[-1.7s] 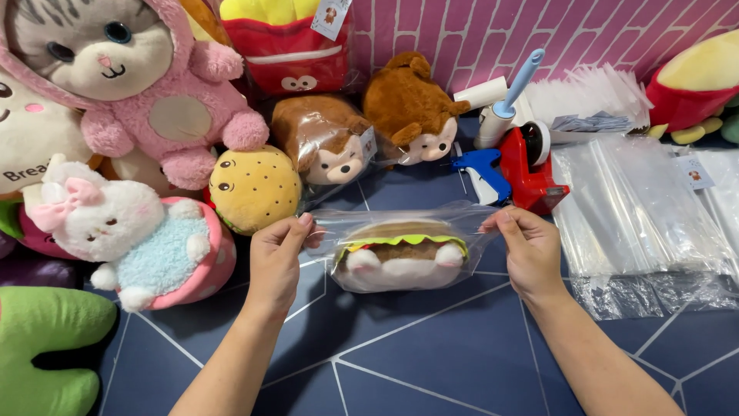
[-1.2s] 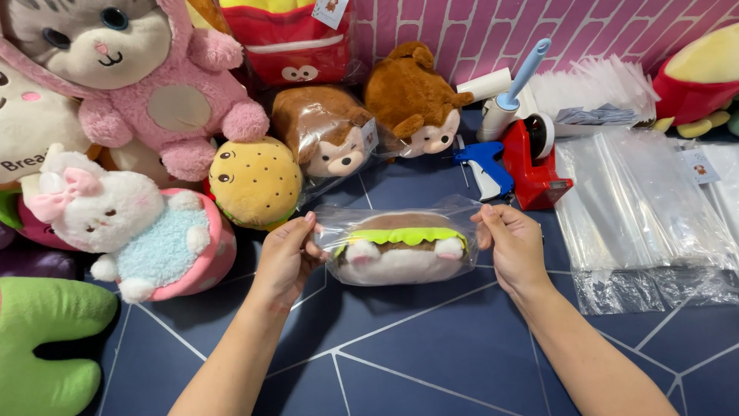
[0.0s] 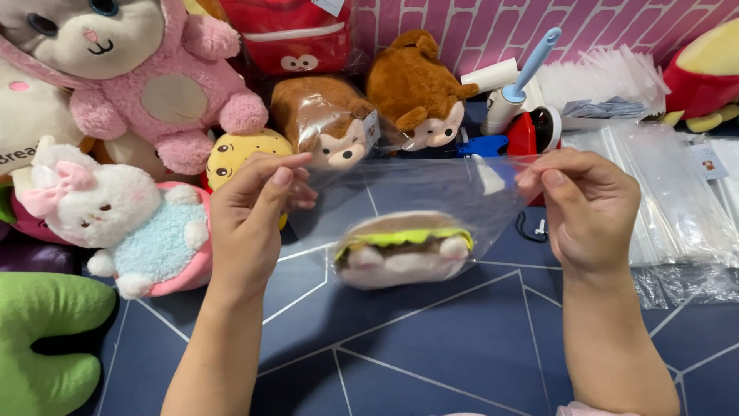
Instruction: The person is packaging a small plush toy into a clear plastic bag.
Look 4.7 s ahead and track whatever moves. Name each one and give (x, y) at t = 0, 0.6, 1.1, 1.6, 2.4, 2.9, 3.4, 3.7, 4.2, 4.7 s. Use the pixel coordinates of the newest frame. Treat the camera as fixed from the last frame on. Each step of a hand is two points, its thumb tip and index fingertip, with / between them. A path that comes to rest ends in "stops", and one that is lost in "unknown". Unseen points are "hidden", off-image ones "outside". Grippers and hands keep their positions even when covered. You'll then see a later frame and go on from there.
sandwich plush toy in a clear plastic bag: (403, 246) (398, 208) (398, 206) (400, 213) (401, 211) (401, 210) (398, 212) (397, 211) (398, 214) (402, 219)
left hand: (286, 169)/(307, 159) (295, 175)/(263, 130) (283, 170)/(284, 173) (305, 190)/(309, 174) (294, 185)/(266, 168) (285, 190)/(307, 165) (297, 179)/(305, 168) (301, 180)/(300, 182) (285, 166)/(278, 153) (288, 170)/(276, 158)
right hand: (545, 169)/(537, 168) (556, 139)/(548, 137) (568, 142)/(567, 147) (566, 154)/(541, 146) (559, 148)/(555, 135) (562, 149)/(553, 136) (538, 152)/(533, 152) (547, 162)/(546, 157) (547, 160)/(568, 150) (570, 160)/(583, 164)

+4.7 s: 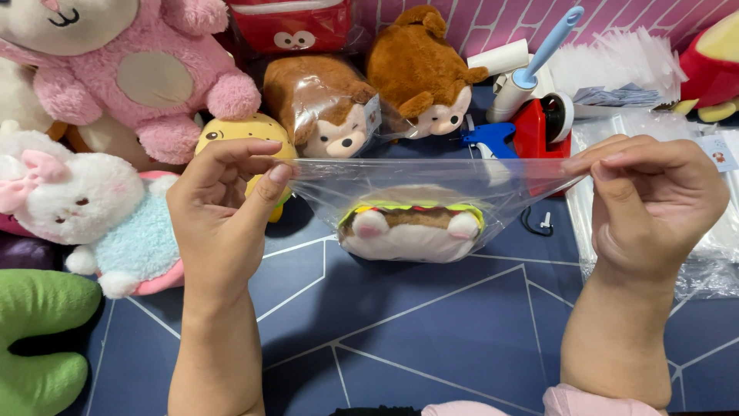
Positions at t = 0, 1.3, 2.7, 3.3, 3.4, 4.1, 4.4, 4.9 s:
left hand: (285, 166)/(271, 152) (281, 199)/(312, 195) (307, 188)/(313, 188) (303, 184)/(307, 184) (303, 184)/(308, 183) (286, 172)/(277, 172) (279, 174)/(277, 172) (274, 190)/(315, 179)
right hand: (595, 157)/(610, 162) (606, 161)/(600, 169) (562, 192)/(552, 166) (551, 179)/(543, 173) (554, 169)/(545, 168) (562, 157)/(571, 135) (563, 162)/(570, 163) (572, 177)/(547, 173)

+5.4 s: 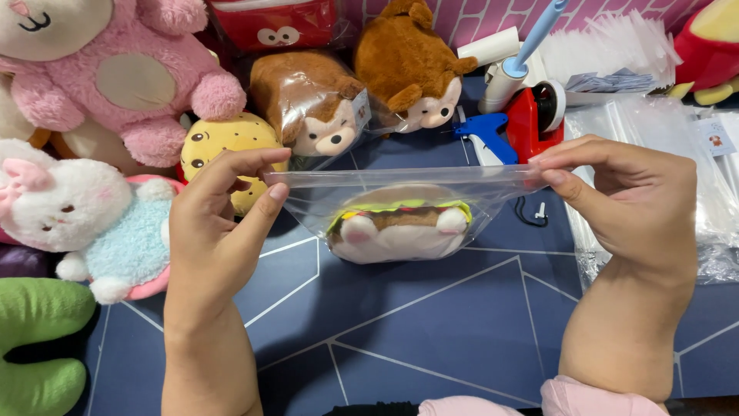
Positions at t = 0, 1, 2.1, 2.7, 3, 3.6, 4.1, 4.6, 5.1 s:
sandwich plush toy in a clear plastic bag: (398, 221) (399, 221) (398, 220) (394, 219) (415, 216) (410, 215) stops
left hand: (283, 182)/(284, 155) (265, 193)/(299, 185) (294, 185)/(297, 184) (283, 179)/(273, 160) (296, 187)/(314, 186) (326, 204)/(329, 179) (317, 185)/(322, 179) (306, 182)/(324, 176) (292, 186)/(322, 181)
right hand: (543, 171)/(540, 163) (550, 167)/(520, 166) (524, 173)/(509, 168) (534, 158)/(531, 147) (563, 153)/(530, 153) (511, 179)/(504, 150) (511, 168)/(503, 166) (517, 168)/(505, 160) (530, 162)/(502, 157)

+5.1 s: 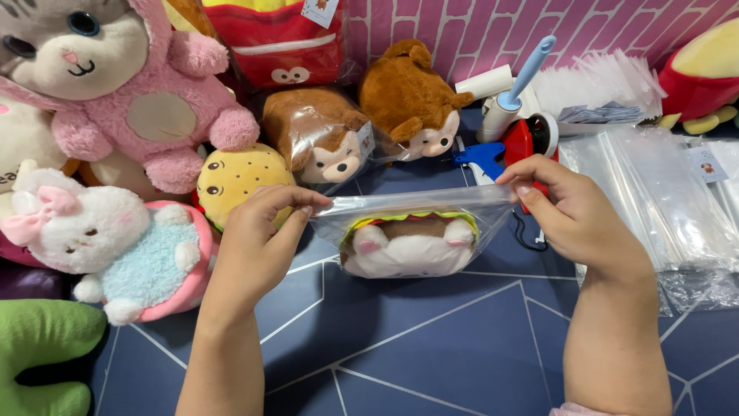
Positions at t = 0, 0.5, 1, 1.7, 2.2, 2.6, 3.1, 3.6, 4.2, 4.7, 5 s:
left hand: (301, 210)/(329, 206) (294, 216)/(329, 203) (323, 216)/(331, 209) (309, 212)/(331, 201) (296, 213)/(312, 218) (297, 218)/(316, 224) (298, 223)/(315, 227) (299, 220)/(318, 223) (306, 215)/(323, 221) (313, 228)/(326, 218) (318, 211)/(328, 213)
right hand: (525, 188)/(498, 184) (496, 215)/(490, 187) (496, 205)/(485, 200) (504, 196)/(485, 198) (513, 194)/(495, 192) (507, 193)/(488, 202) (511, 200)/(492, 205) (511, 208)/(501, 215) (505, 204)/(489, 213) (500, 229)/(492, 214) (499, 221)/(494, 213)

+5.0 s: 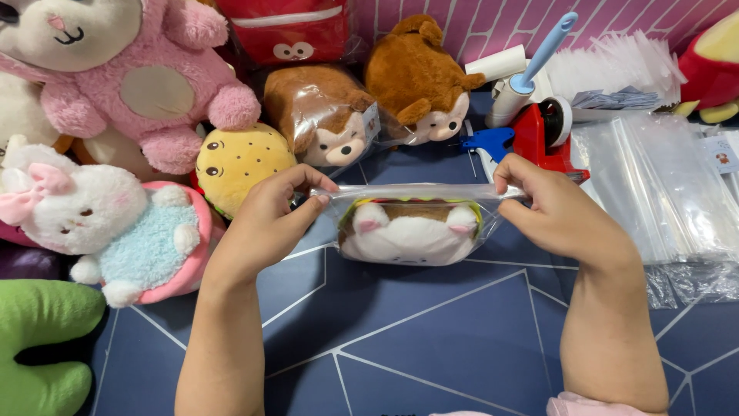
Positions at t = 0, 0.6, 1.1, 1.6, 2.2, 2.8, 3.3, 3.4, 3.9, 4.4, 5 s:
sandwich plush toy in a clear plastic bag: (410, 228) (407, 219) (409, 222) (412, 229) (417, 240) (413, 255) (411, 262) (411, 263) (409, 262) (397, 226) (397, 218)
left hand: (322, 194)/(332, 197) (322, 182)/(333, 187) (318, 199)/(337, 199) (346, 215)/(342, 223) (386, 242)/(373, 240) (392, 270)/(395, 263) (398, 278)/(397, 281) (396, 280)/(392, 284) (394, 278)/(371, 286) (385, 277)/(361, 281) (371, 288)/(365, 286)
right hand: (509, 209)/(505, 200) (511, 204)/(504, 199) (507, 192)/(500, 193) (502, 215)/(482, 201) (463, 237)/(461, 244) (443, 265)/(438, 271) (431, 273)/(431, 275) (428, 275)/(431, 275) (435, 274)/(462, 268) (454, 228)/(480, 255) (467, 203)/(481, 232)

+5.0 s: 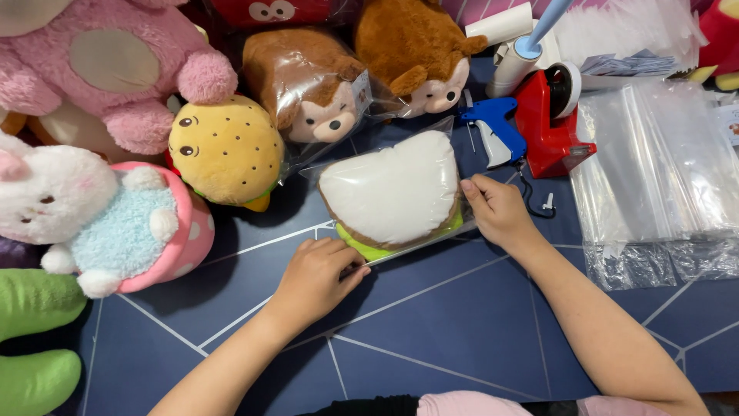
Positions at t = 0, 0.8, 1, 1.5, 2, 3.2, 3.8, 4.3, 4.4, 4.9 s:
sandwich plush toy in a clear plastic bag: (390, 196) (396, 189) (394, 191) (387, 188) (387, 186) (386, 186) (354, 163) stops
left hand: (363, 270)/(358, 268) (354, 260)/(342, 271) (357, 266)/(337, 270) (357, 265)/(335, 267) (358, 265)/(336, 267) (354, 260)/(336, 266) (283, 208)/(268, 201) (267, 193)/(258, 196) stops
right hand: (465, 179)/(478, 210) (470, 177)/(476, 196) (468, 175)/(473, 183) (553, 153)/(548, 159) (596, 127)/(576, 138) (584, 134)/(579, 142) (585, 134)/(578, 140) stops

